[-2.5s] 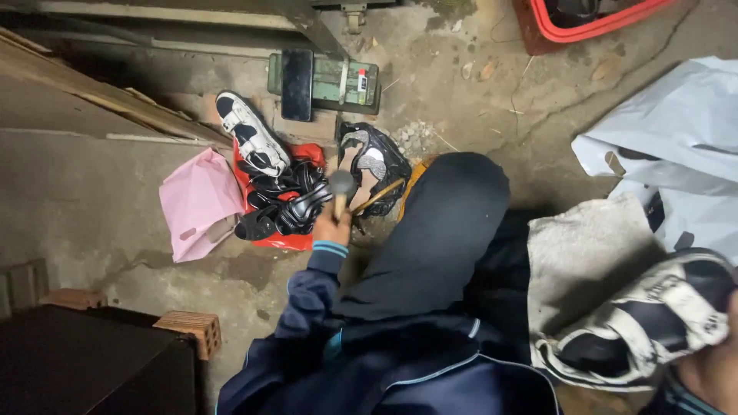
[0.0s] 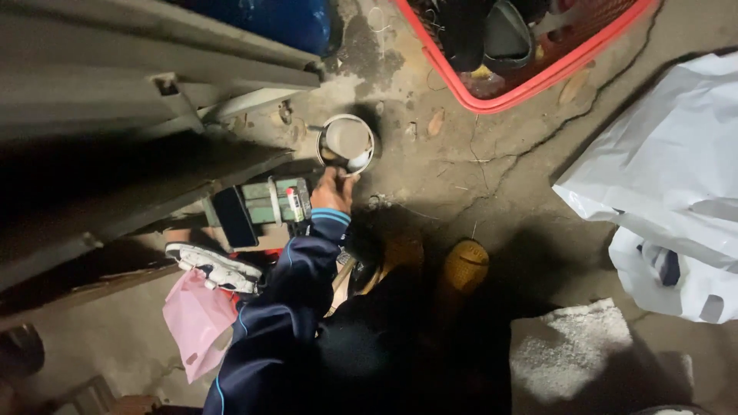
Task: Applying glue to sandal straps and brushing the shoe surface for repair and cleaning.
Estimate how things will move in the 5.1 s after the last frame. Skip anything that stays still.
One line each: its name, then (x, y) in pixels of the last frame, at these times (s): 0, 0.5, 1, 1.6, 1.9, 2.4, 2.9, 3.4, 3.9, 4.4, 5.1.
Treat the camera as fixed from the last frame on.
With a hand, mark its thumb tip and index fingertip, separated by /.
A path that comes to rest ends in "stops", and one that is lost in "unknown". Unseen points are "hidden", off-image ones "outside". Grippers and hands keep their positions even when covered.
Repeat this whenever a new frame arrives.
white and black logo-print sandal: hidden hidden (668, 414) outside outside outside outside outside outside outside outside
small white glue bottle with nozzle: (360, 160) hidden hidden (294, 403) outside outside outside outside outside outside outside
left hand: (357, 176)/(342, 177) (358, 185)/(354, 171) (351, 160)/(353, 155) (244, 402)/(246, 400) outside outside outside outside outside outside outside

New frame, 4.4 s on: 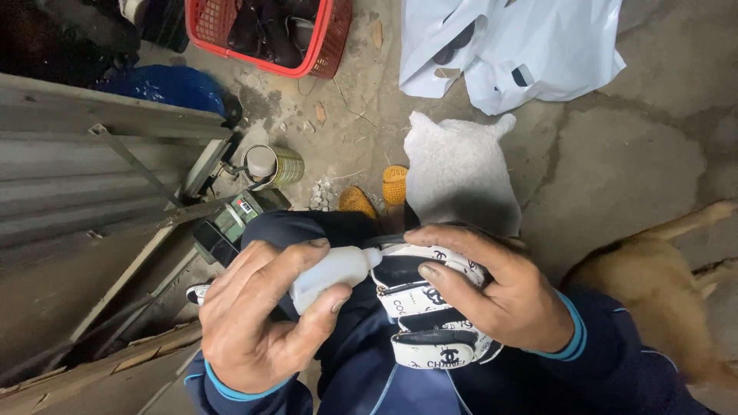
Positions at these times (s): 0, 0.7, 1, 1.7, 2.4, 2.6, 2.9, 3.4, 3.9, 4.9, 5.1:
white and black logo-print sandal: (432, 300) (434, 297) (433, 297) (433, 297) (432, 297) (433, 297) (435, 298) (439, 297) (439, 297) (449, 294) (448, 295)
small white glue bottle with nozzle: (332, 274) (335, 271) (333, 271) (327, 271) (331, 270) (330, 270) (325, 270) (318, 275) stops
left hand: (343, 286)/(314, 251) (345, 287)/(320, 248) (343, 287)/(319, 250) (338, 286)/(315, 252) (341, 285)/(317, 251) (339, 287)/(317, 251) (335, 286)/(313, 250) (326, 292)/(305, 256) (329, 291)/(310, 255) (323, 292)/(301, 262) (328, 289)/(302, 262)
right hand: (427, 270)/(416, 240) (424, 269)/(411, 235) (424, 269)/(410, 237) (426, 268)/(411, 237) (429, 268)/(415, 237) (430, 268)/(416, 237) (435, 267)/(422, 238) (448, 264)/(440, 234) (446, 264)/(441, 235) (476, 241)/(469, 211) (475, 241)/(470, 208)

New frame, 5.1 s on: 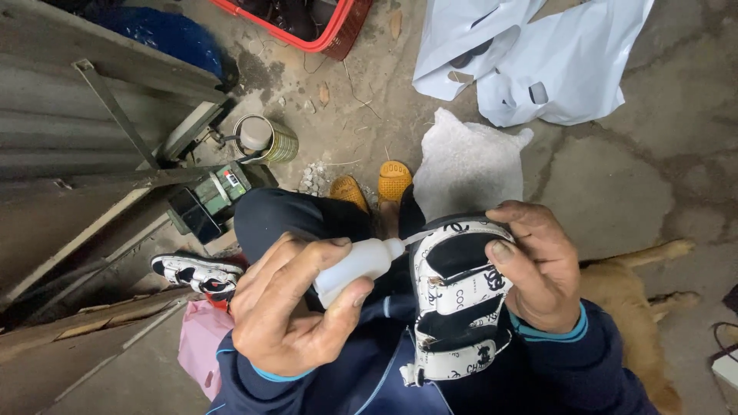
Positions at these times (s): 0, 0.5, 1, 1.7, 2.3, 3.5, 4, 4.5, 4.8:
small white glue bottle with nozzle: (356, 266) (359, 263) (368, 258) (375, 260) (355, 262) (358, 265) (368, 267) (380, 264) (389, 262)
left hand: (365, 278)/(338, 247) (369, 275)/(337, 241) (379, 266)/(350, 236) (387, 269)/(358, 241) (359, 273)/(330, 238) (361, 274)/(338, 235) (374, 274)/(352, 239) (392, 275)/(368, 239) (403, 273)/(377, 238)
right hand: (495, 247)/(494, 214) (505, 238)/(504, 207) (507, 236)/(506, 205) (517, 230)/(517, 198) (517, 228)/(515, 194) (458, 265)/(466, 200) (451, 277)/(443, 197) (448, 274)/(439, 193) (447, 272)/(438, 193)

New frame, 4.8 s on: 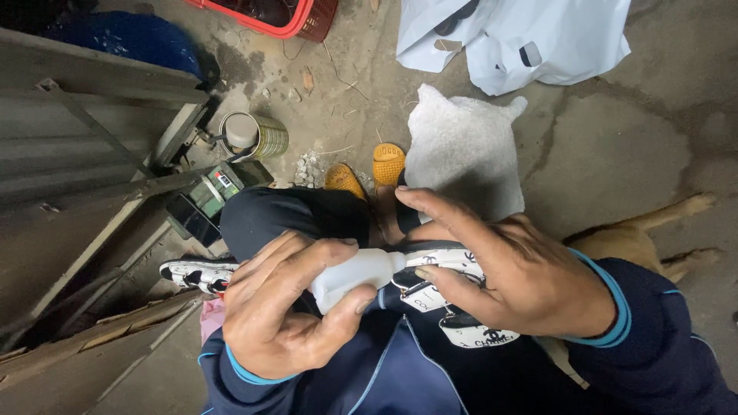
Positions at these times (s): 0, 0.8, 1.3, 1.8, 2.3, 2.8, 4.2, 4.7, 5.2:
white and black logo-print sandal: (450, 293) (452, 288) (455, 288) (457, 286) (464, 259) (445, 238) (563, 175) (581, 174) (598, 173)
small white glue bottle with nozzle: (355, 276) (341, 275) (335, 277) (332, 276) (305, 251) (312, 218) (212, 214) (208, 192) (209, 190)
left hand: (370, 287)/(342, 250) (353, 285)/(328, 251) (348, 288)/(319, 256) (344, 289)/(317, 256) (301, 265)/(280, 231) (312, 234)/(310, 211) (217, 215)/(210, 217) (208, 199)/(200, 200) (212, 198)/(199, 194)
right hand: (426, 275)/(409, 190) (440, 268)/(422, 184) (450, 267)/(437, 176) (455, 261)/(451, 172) (483, 206)/(479, 156) (493, 184)/(484, 139) (588, 120)/(584, 106) unknown

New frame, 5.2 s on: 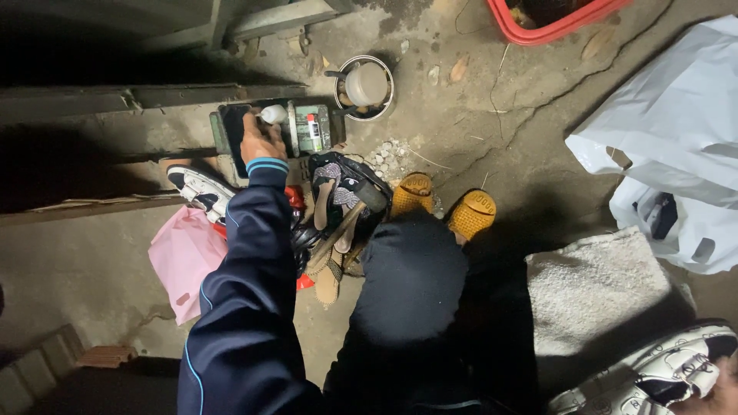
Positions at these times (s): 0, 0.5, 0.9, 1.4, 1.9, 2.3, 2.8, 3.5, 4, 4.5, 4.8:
white and black logo-print sandal: (657, 376) (620, 362) outside outside outside outside outside outside outside outside outside
left hand: (273, 127)/(261, 114) (293, 181)/(285, 166) outside/(485, 399) outside outside outside outside outside outside outside outside
right hand: (712, 358)/(703, 342) (719, 350)/(727, 329) outside outside outside outside outside outside outside outside outside

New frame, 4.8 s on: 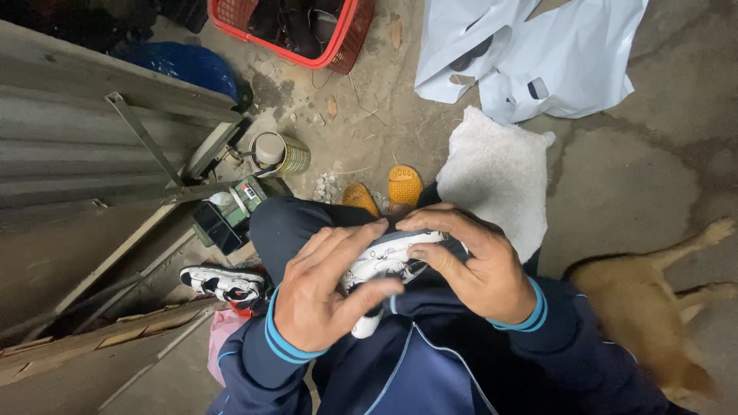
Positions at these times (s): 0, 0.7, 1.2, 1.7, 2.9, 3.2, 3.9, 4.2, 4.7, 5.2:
white and black logo-print sandal: (385, 270) (362, 265) (359, 265) (347, 267) (359, 270) (355, 268) (357, 277) (343, 267) (385, 204) (399, 203)
left hand: (400, 290)/(380, 226) (368, 263)/(360, 232) (352, 254)/(340, 233) (327, 248)/(317, 226) (336, 243)/(325, 218) (324, 240)/(316, 217) (345, 255)/(335, 236) (326, 246)/(309, 228) (309, 235)/(299, 199) (368, 283)/(359, 240)
right hand: (415, 248)/(406, 226) (372, 248)/(370, 228) (361, 247)/(362, 220) (356, 239)/(355, 218) (362, 237)/(356, 213) (369, 248)/(362, 209) (366, 254)/(358, 223) (366, 281)/(357, 208) (396, 211)/(391, 181) (417, 204)/(406, 182)

